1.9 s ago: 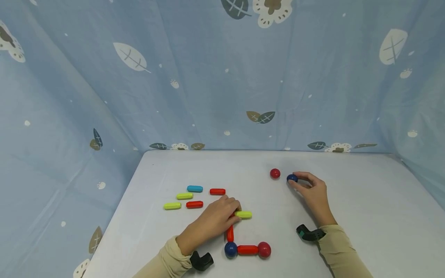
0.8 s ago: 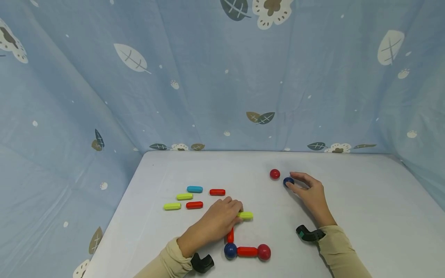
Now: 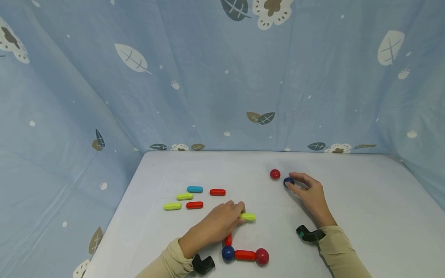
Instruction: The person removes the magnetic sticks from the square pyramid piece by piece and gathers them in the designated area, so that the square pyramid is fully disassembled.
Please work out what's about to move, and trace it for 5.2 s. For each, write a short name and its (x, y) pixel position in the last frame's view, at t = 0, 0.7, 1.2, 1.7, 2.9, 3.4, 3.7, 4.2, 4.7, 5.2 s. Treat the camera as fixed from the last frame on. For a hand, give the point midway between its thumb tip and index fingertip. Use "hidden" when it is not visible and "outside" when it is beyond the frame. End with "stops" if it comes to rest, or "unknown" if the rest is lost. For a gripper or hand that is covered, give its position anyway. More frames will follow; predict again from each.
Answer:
yellow-green magnetic stick: (248, 217) (231, 203) (225, 203) (225, 205) (229, 207) (229, 207) (228, 205) (223, 201) stops
red ball: hidden (226, 218) (226, 218) (226, 218) (226, 218) (226, 218) (226, 218) (226, 218) (229, 218) (247, 219)
red magnetic stick: (227, 239) (228, 234) (228, 234) (228, 234) (228, 234) (228, 234) (228, 234) (228, 234) (228, 236) (235, 221)
red magnetic stick: (245, 256) (245, 253) (245, 253) (245, 253) (245, 253) (245, 253) (245, 253) (245, 253) (246, 254) (221, 246)
red ball: (262, 256) (262, 253) (262, 253) (262, 253) (262, 253) (262, 253) (262, 253) (262, 253) (262, 255) (222, 263)
left hand: (242, 223) (227, 207) (221, 207) (220, 206) (225, 225) (232, 216) (230, 211) (220, 203) (224, 235) (236, 227)

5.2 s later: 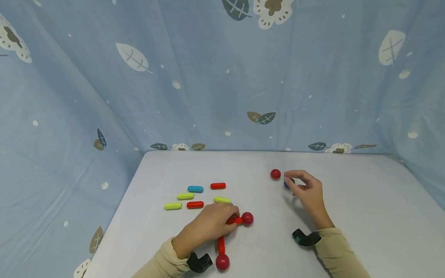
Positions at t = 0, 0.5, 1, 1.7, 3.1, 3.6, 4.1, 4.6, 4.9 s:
red ball: (247, 219) (247, 212) (251, 215) (258, 207) (304, 182) stops
red magnetic stick: (236, 221) (236, 217) (240, 220) (240, 227) (239, 227) (242, 225) (244, 216) (240, 214) (239, 215)
red magnetic stick: (221, 246) (225, 242) (233, 247) (230, 250) (230, 250) (231, 248) (251, 236) stops
red ball: (222, 263) (231, 259) (240, 265) (238, 269) (237, 268) (235, 266) (256, 253) (252, 252) (251, 252)
left hand: (236, 226) (237, 222) (242, 226) (241, 232) (240, 233) (244, 230) (245, 220) (242, 218) (240, 220)
right hand: (285, 179) (248, 215) (248, 217) (254, 211) (304, 181) (305, 180) (307, 178) (292, 176) (257, 205)

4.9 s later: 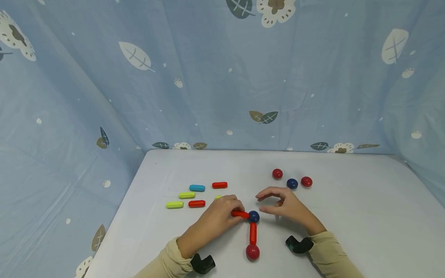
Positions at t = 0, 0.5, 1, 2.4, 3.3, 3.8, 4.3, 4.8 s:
red magnetic stick: (241, 214) (239, 215) (241, 216) (236, 193) stops
red ball: (252, 252) (255, 249) (258, 251) (258, 247) (266, 247) (258, 250) (255, 251) (246, 249)
left hand: (242, 219) (242, 220) (243, 222) (245, 205) (252, 224) (258, 228) (250, 235) (249, 237)
right hand: (259, 204) (252, 216) (252, 217) (254, 214) (253, 214) (253, 215) stops

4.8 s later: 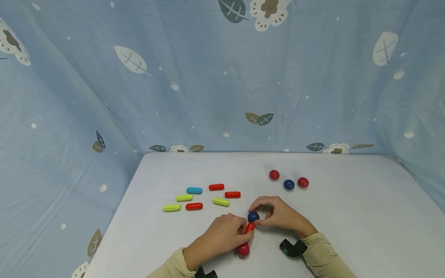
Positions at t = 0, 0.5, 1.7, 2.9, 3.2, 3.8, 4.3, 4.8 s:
dark blue ball: (253, 218) (253, 217) (295, 197) (298, 196) stops
red magnetic stick: (249, 231) (247, 230) (246, 232) (242, 229) (240, 227) (239, 224) (219, 220) (205, 218)
red ball: (243, 250) (239, 247) (238, 248) (244, 244) (254, 229) (253, 222) stops
left hand: (246, 238) (244, 237) (243, 239) (242, 231) (242, 232) (242, 229) (221, 225) (207, 222)
right hand: (251, 220) (252, 219) (293, 200) (281, 192) (264, 205) (250, 224) (252, 220) (252, 220)

